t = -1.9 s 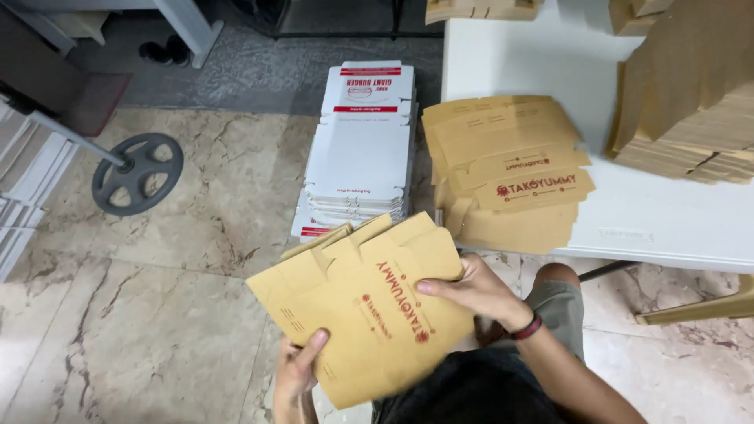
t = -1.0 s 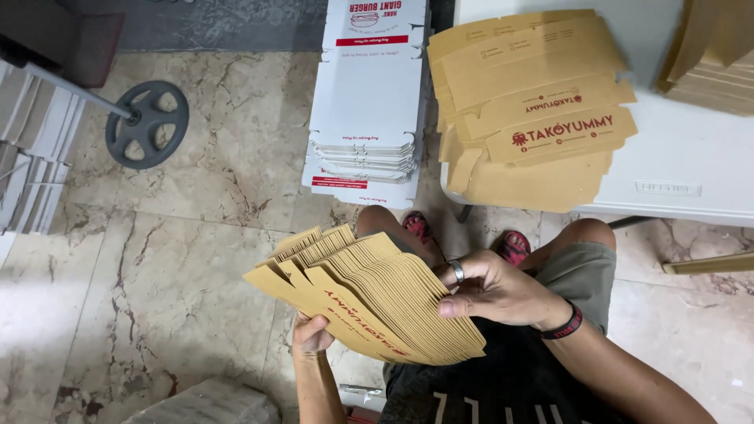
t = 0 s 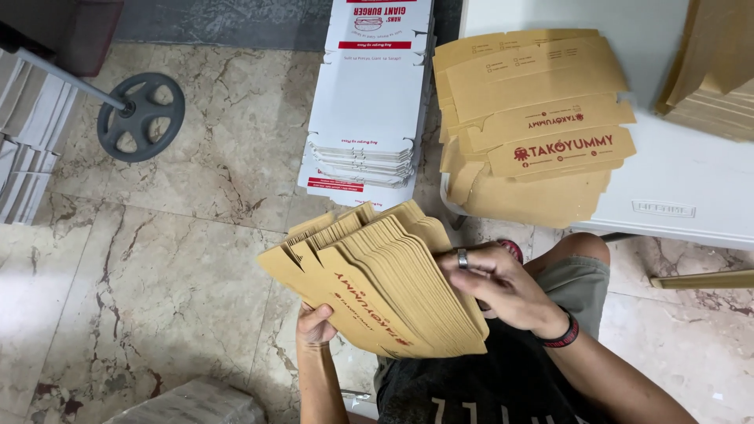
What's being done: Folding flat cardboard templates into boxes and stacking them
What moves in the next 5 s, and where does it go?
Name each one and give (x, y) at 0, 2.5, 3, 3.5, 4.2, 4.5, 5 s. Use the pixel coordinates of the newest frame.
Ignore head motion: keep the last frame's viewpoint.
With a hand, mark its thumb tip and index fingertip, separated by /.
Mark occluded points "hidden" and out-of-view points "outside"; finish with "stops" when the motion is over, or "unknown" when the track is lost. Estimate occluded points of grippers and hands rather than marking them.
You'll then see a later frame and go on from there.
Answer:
bundle of brown Takoyummy box templates: (377, 285) hidden (527, 183) outside outside stops
pile of brown Takoyummy box templates: (533, 124) (533, 124) (533, 124) (533, 124) (503, 137) (511, 120) (541, 28)
right hand: (451, 287)/(435, 261) (582, 188)/(560, 183) (702, 214)/(622, 259) outside (593, 104)/(631, 86) (623, 97)/(649, 82) (690, 75)/(731, 15)

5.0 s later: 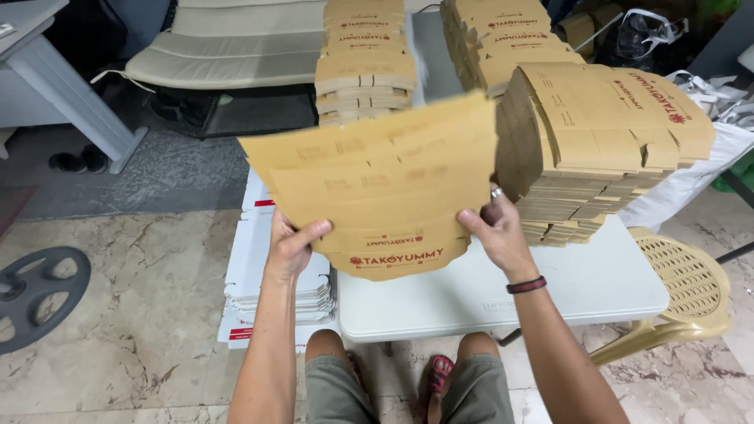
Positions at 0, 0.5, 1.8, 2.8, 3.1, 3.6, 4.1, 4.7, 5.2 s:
pile of brown Takoyummy box templates: (379, 188) (410, 247) (417, 257) (417, 259) (417, 260) (399, 239) (383, 225) (377, 192) (377, 183)
left hand: (335, 227)/(310, 181) (365, 260)/(327, 198) (359, 267)/(344, 210) (371, 273)/(328, 221) (366, 270)/(322, 226) (351, 230)/(328, 211) (351, 210)/(339, 213) (347, 178)/(336, 183) (345, 168)/(334, 175)
right hand: (454, 213)/(463, 180) (466, 251)/(492, 203) (505, 245)/(506, 226) (491, 251)/(506, 210) (491, 252)/(501, 212) (461, 205)/(470, 196) (420, 194)/(444, 196) (414, 170)/(431, 171) (417, 159)/(424, 167)

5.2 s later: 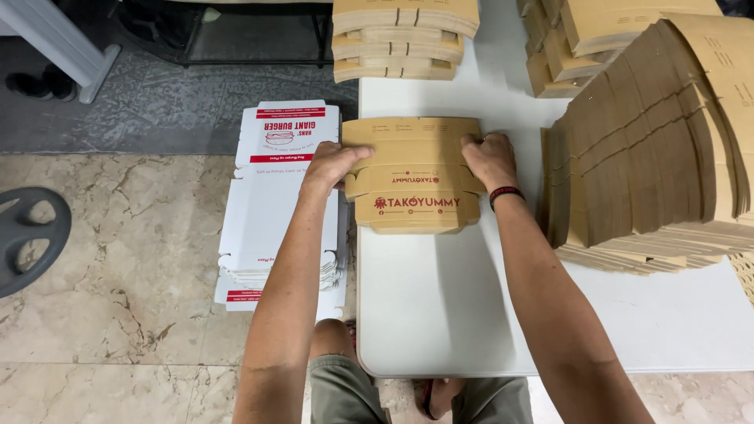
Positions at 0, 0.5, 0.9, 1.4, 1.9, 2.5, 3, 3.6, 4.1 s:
thick bundle of brown Takoyummy box templates: hidden hidden hidden outside outside outside outside outside (488, 359)
left hand: (373, 151)/(355, 155) (373, 150)/(354, 154) (376, 152)/(354, 156) (519, 184)/(476, 129) outside/(722, 131) outside/(733, 144) outside/(725, 142) (666, 266)/(563, 137) (409, 351)/(369, 275)
right hand: (469, 145)/(472, 152) (468, 145)/(477, 149) (471, 145)/(478, 148) outside outside outside outside outside (504, 362)/(503, 290)

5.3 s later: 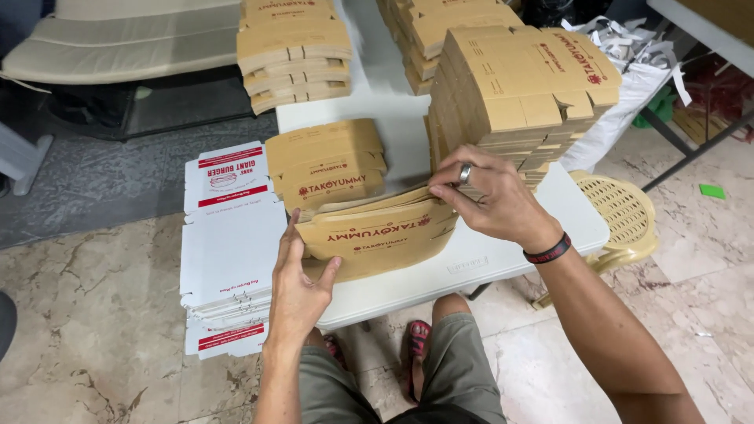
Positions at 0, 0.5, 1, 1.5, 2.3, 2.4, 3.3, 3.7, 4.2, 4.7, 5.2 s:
thick bundle of brown Takoyummy box templates: (377, 232) (382, 231) (376, 234) (377, 233) (370, 248) (361, 268) outside outside outside outside outside
left hand: (337, 262)/(304, 214) (340, 263)/(305, 215) (337, 267)/(284, 210) (335, 264)/(303, 218) (333, 270)/(308, 231) (323, 283)/(279, 241) outside outside/(291, 412) (268, 382)/(292, 406) (253, 391)/(268, 415) outside
right hand: (436, 189)/(429, 187) (459, 191)/(450, 188) (446, 228)/(466, 176) (533, 196)/(505, 230) (361, 254)/(400, 222) (366, 267)/(403, 236) outside/(282, 377) outside/(322, 399) outside/(317, 403) outside/(298, 420) outside/(350, 419)

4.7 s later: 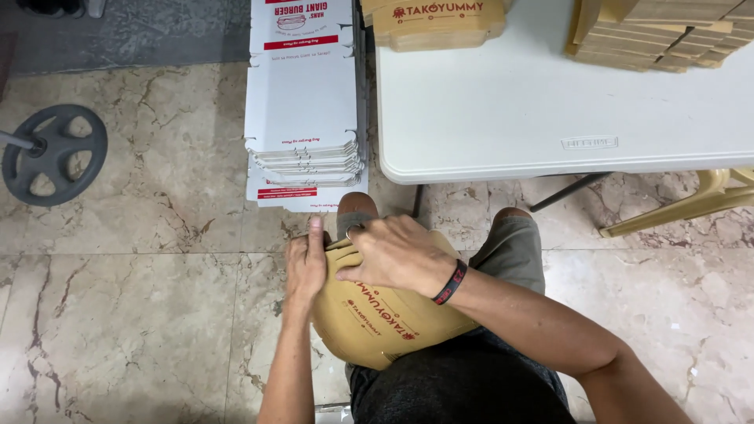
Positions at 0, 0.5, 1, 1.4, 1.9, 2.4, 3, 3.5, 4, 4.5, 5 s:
left hand: (322, 223)/(330, 252) (288, 250)/(313, 287) (283, 257)/(308, 295) (279, 257)/(304, 293) (264, 258)/(289, 289) (266, 256)/(291, 288) (268, 256)/(293, 286) (269, 257)/(294, 288) (271, 253)/(296, 285) (270, 254)/(293, 286) (275, 252)/(300, 284)
right hand: (338, 281)/(364, 258) (445, 289)/(421, 267) (446, 304)/(439, 301) (432, 271)/(409, 251) (402, 291)/(386, 276) (400, 270)/(370, 247) (402, 299)/(378, 273) (405, 296)/(381, 271) (403, 281)/(376, 259) (401, 296)/(376, 269) (394, 305)/(368, 266)

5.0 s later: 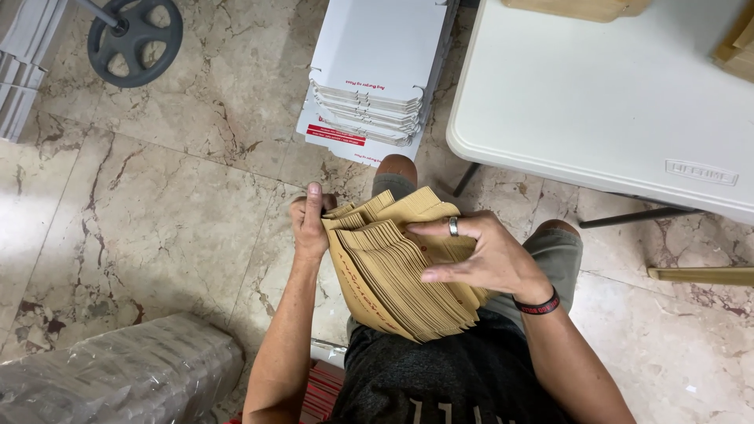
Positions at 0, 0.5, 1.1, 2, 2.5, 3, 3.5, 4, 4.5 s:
right hand: (421, 275)/(406, 229) (424, 272)/(408, 229) (415, 282)/(405, 233) (406, 285)/(404, 233) (416, 275)/(408, 231) (408, 282)/(399, 221) (408, 277)/(399, 224) (419, 263)/(394, 228) (404, 279)/(394, 230)

